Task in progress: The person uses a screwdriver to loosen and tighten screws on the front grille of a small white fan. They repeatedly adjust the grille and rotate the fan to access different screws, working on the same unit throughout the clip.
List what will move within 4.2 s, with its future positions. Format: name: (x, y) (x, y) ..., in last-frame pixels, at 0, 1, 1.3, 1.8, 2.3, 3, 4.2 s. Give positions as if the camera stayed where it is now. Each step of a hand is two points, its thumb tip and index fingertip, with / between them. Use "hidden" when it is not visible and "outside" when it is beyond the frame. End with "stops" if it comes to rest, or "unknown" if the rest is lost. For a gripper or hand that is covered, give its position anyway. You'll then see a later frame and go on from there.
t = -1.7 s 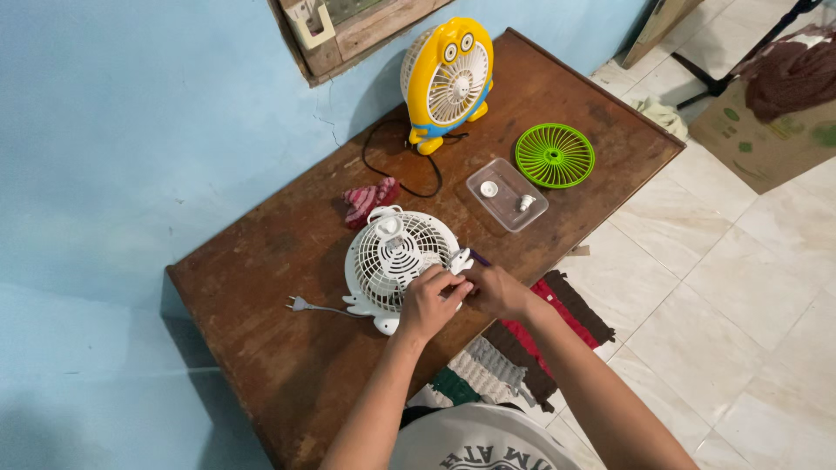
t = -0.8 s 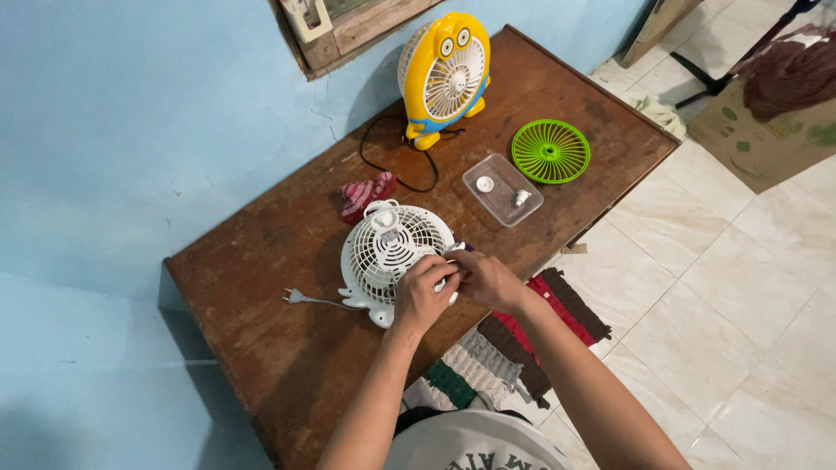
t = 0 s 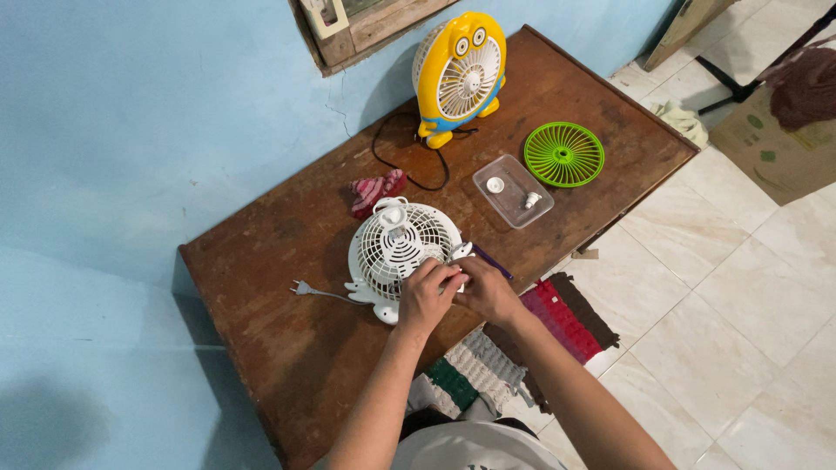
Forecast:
left hand: (465, 275)/(455, 270) (459, 281)/(462, 271) (467, 283)/(459, 270) (459, 280)/(459, 269) (460, 279)/(451, 272) (415, 285)/(418, 252) (414, 283)/(420, 258)
right hand: (452, 295)/(454, 269) (454, 293)/(451, 274) (452, 291)/(454, 271) (451, 294)/(448, 270) (451, 293)/(447, 272) (438, 277)/(458, 278) (461, 290)/(460, 289)

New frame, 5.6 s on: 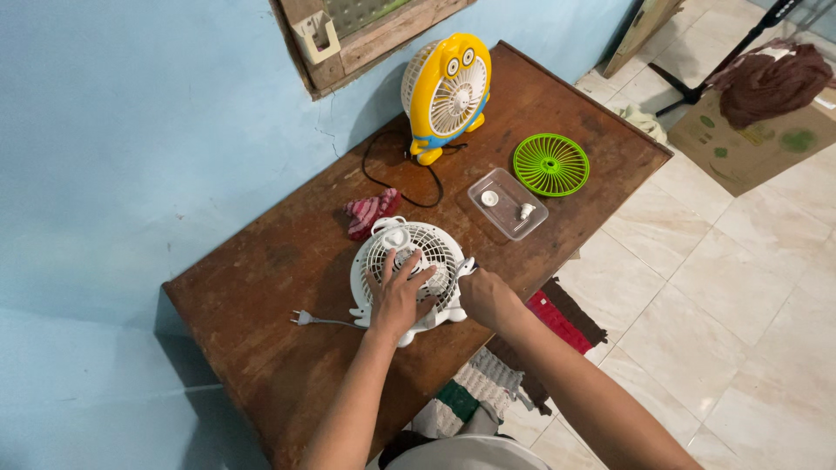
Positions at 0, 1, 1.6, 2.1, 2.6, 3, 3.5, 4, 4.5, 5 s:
red-handled screwdriver: (458, 289) (458, 288) (455, 290) (448, 288) (443, 296) (444, 293) (447, 294) (441, 300) stops

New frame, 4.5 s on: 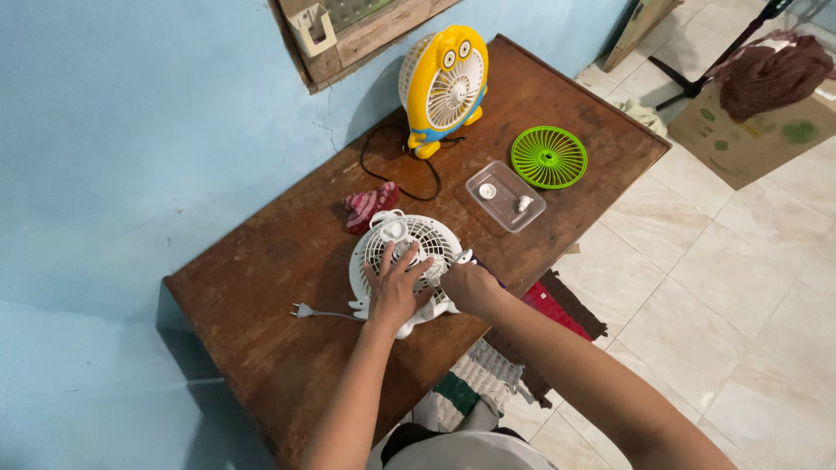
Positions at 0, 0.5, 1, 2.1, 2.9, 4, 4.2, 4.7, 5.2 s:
small white fan: (406, 270) (404, 273) (406, 272) (407, 272) (394, 270) (388, 279) (388, 275) (395, 275) (399, 272)
red-handled screwdriver: (440, 286) (438, 290) (438, 295) (455, 276) (389, 306) (381, 320) (379, 325) stops
left hand: (431, 289)/(432, 262) (427, 290)/(430, 264) (427, 291)/(430, 264) (422, 288)/(420, 267) (382, 320)/(381, 299) (376, 334)/(383, 321) (384, 329)/(378, 316) (381, 330)/(376, 319) (386, 334)/(385, 318)
right hand: (461, 292)/(461, 291) (457, 294)/(460, 296) (460, 300)/(463, 301) (465, 277)/(464, 278) (387, 322)/(391, 295) (386, 338)/(382, 318) (379, 337)/(375, 313) (383, 336)/(381, 317) (391, 336)/(387, 332)

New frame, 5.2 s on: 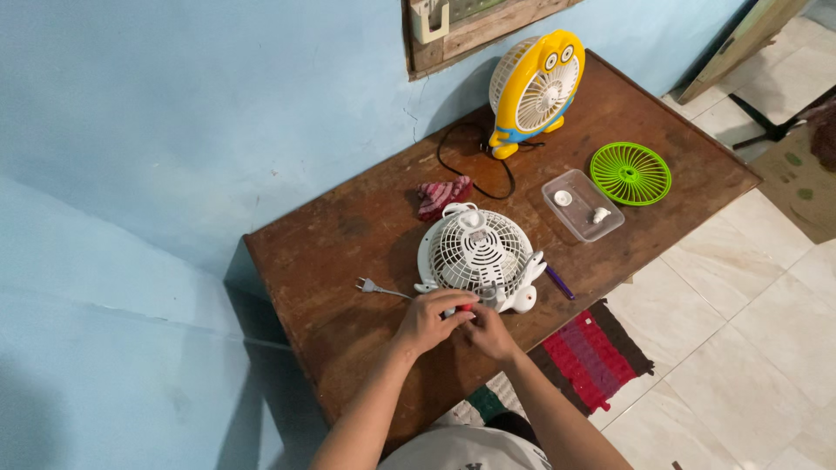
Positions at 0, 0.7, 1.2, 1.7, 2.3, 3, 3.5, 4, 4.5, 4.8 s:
right hand: (460, 320)/(456, 316) (461, 328)/(455, 318) (457, 324)/(451, 312) (458, 323)/(453, 314) (459, 323)/(457, 308) (457, 322)/(456, 310) (459, 325)/(460, 315) (459, 320)/(464, 296) (459, 319)/(460, 296) (454, 323)/(453, 301)

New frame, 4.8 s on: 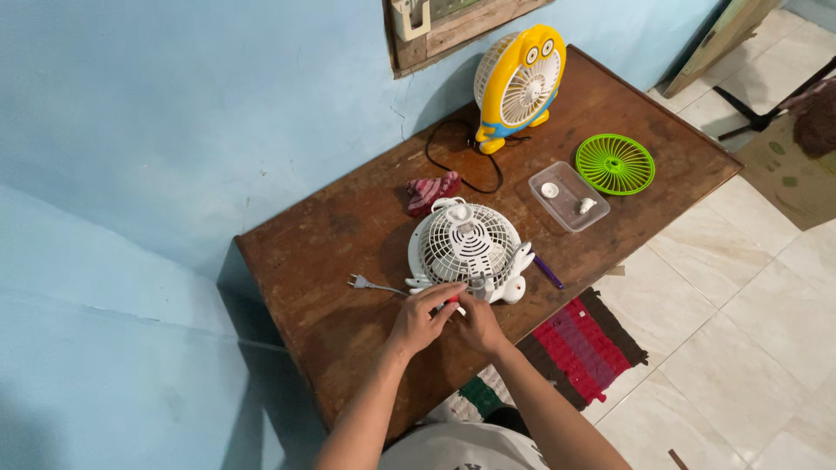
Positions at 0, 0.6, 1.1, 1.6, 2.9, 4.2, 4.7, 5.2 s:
right hand: (449, 315)/(447, 294) (451, 318)/(448, 301) (460, 310)/(460, 296) (459, 321)/(454, 310) (452, 319)/(445, 300) (454, 316)/(452, 300) stops

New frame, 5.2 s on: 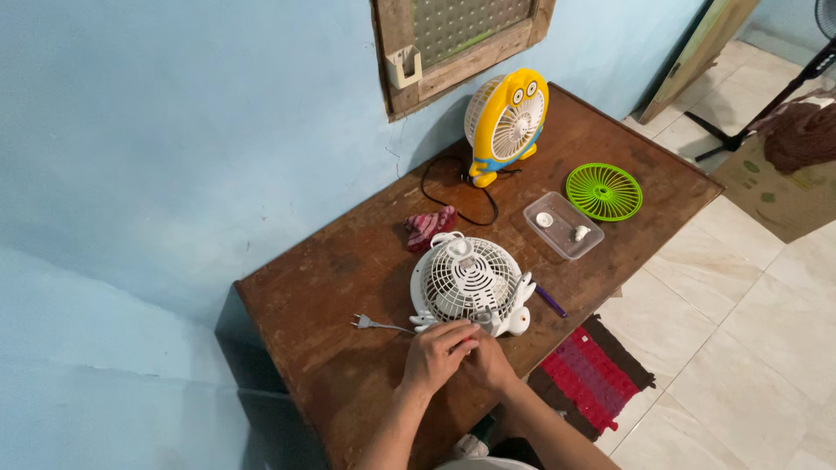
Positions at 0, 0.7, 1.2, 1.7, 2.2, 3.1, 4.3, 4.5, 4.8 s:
left hand: (477, 340)/(476, 323) (475, 342)/(469, 326) (475, 340)/(466, 325) (472, 340)/(469, 325) (470, 335)/(464, 322) (470, 332)/(466, 322) (470, 336)/(458, 322) (470, 340)/(462, 323) (474, 339)/(464, 315)

